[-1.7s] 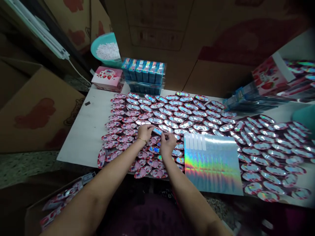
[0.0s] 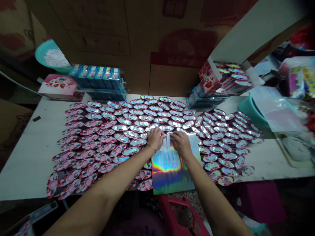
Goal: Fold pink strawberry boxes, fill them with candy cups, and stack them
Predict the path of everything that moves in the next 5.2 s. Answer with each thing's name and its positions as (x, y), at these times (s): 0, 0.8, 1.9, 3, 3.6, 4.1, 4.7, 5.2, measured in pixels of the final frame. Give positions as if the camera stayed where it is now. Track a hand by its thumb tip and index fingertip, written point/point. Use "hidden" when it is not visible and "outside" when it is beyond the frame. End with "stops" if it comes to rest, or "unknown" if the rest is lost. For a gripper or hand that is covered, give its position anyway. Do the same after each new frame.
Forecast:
holographic sticker strip: (168, 140) (167, 141) (117, 152) stops
holographic sticker strip: hidden hidden hidden (173, 141) (164, 148) (117, 176) (108, 170) (107, 169)
left hand: (165, 135)/(163, 136) (158, 132)/(160, 134) (109, 158)/(109, 153) (165, 137)/(163, 137) (154, 138)/(158, 139) (109, 175)/(111, 178) (100, 173)/(100, 173) (97, 168)/(96, 164)
right hand: (171, 138)/(169, 134) (177, 145)/(176, 147) (122, 147)/(123, 149) (173, 140)/(171, 136) (174, 150)/(175, 151) (123, 175)/(126, 176) (113, 169)/(114, 170) (123, 172)/(116, 167)

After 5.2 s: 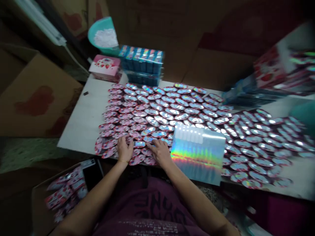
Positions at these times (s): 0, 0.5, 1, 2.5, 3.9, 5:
holographic sticker strip: hidden (206, 134) (220, 145) hidden hidden hidden
holographic sticker strip: hidden hidden hidden (198, 143) (156, 160) hidden
left hand: (133, 140)/(131, 137) (201, 131)/(199, 128) (195, 126)/(195, 121) (166, 143)/(166, 135) (152, 161)/(150, 158) (161, 155)/(163, 149)
right hand: (153, 149)/(148, 143) (206, 131)/(204, 128) (226, 151)/(223, 151) (199, 146)/(196, 142) (164, 160)/(163, 159) (193, 152)/(192, 147)

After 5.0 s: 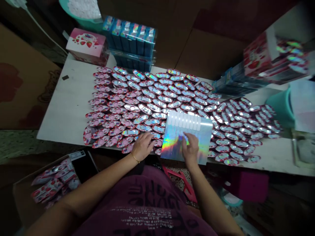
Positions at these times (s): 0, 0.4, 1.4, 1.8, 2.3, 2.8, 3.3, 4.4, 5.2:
holographic sticker sheet: (187, 136) (191, 137) (191, 138) (191, 138) (191, 138) (191, 138) (191, 138) (196, 136) (197, 137)
holographic sticker strip: hidden (203, 122) (154, 142) (125, 148) (126, 143) (125, 143) (125, 142) (131, 147) (131, 147)
left hand: (154, 142)/(156, 136) (185, 133)/(189, 118) (150, 141)/(151, 136) (120, 145)/(121, 147) (121, 144)/(121, 145) (113, 149)/(113, 145) (116, 154)/(119, 144) (190, 141)/(186, 126) (191, 140)/(190, 129)
right hand: (184, 138)/(183, 133) (204, 119)/(203, 116) (160, 141)/(161, 141) (129, 144)/(129, 144) (130, 141)/(130, 141) (134, 141)/(133, 140) (135, 145)/(128, 141) (206, 117)/(204, 113) (209, 118)/(206, 113)

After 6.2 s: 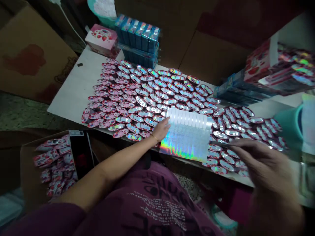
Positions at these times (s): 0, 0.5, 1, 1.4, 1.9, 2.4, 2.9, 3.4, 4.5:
holographic sticker strip: (220, 144) (149, 147) (150, 143) (149, 143) hidden hidden hidden hidden hidden
holographic sticker strip: hidden hidden hidden hidden hidden (209, 119) (215, 119) (188, 137) (148, 135)
left hand: (170, 125)/(170, 120) (143, 146)/(142, 151) (145, 143)/(145, 148) (144, 145)/(143, 144) (162, 140)/(165, 132) (185, 137)/(190, 126) unknown
right hand: (230, 150)/(228, 146) (153, 149)/(153, 150) (156, 144)/(155, 146) (157, 143)/(157, 142) (197, 133)/(195, 127) (210, 115)/(208, 113) (217, 117)/(214, 118) (197, 137)/(196, 138) (155, 135)/(155, 137)

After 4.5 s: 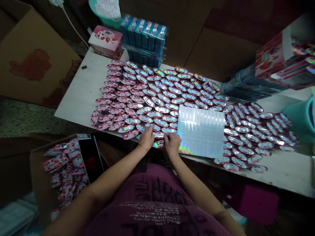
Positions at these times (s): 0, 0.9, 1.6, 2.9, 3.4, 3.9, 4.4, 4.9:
holographic sticker sheet: (201, 131) (206, 133) (239, 109) (287, 117) (216, 159) (216, 158) (194, 141) (172, 115)
left hand: (153, 134)/(155, 127) (184, 120)/(181, 108) (204, 94)/(203, 84) (214, 120)/(224, 114) unknown
right hand: (166, 135)/(166, 137) (231, 128)/(232, 121) (286, 104)/(284, 91) outside (195, 174)/(186, 166) (224, 156)/(216, 152) (232, 130)/(226, 128) (162, 106)/(157, 103)

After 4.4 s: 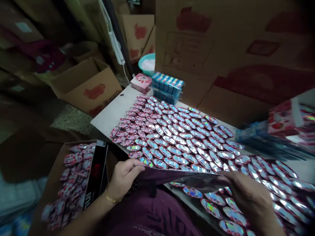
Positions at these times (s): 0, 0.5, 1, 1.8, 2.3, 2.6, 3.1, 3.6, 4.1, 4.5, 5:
holographic sticker sheet: (181, 178) (173, 148) (171, 145) (166, 148) (166, 148) (166, 148) (172, 150) (167, 148) (165, 149) stops
holographic sticker strip: hidden hidden (153, 140) (130, 154) (135, 154) (134, 153) hidden hidden hidden hidden hidden
holographic sticker strip: hidden hidden hidden hidden hidden hidden (157, 140) (149, 138) (126, 146) (126, 142) (127, 142)
left hand: (143, 166)/(146, 168) (155, 138)/(155, 142) (153, 136)/(152, 138) (126, 152)/(128, 154) (131, 154)/(131, 157) (131, 153)/(129, 152) (156, 137)/(157, 139) (151, 137)/(154, 137) (121, 145)/(123, 147) (121, 143)/(122, 144) (128, 145)/(129, 140)
right hand: (221, 180)/(217, 176) (167, 137)/(164, 134) (154, 141)/(152, 138) (134, 152)/(135, 156) (139, 152)/(140, 154) (139, 150)/(140, 147) (160, 139)/(159, 136) (156, 140)/(156, 143) (131, 144)/(131, 146) (131, 141)/(131, 143) (128, 140)/(129, 142)

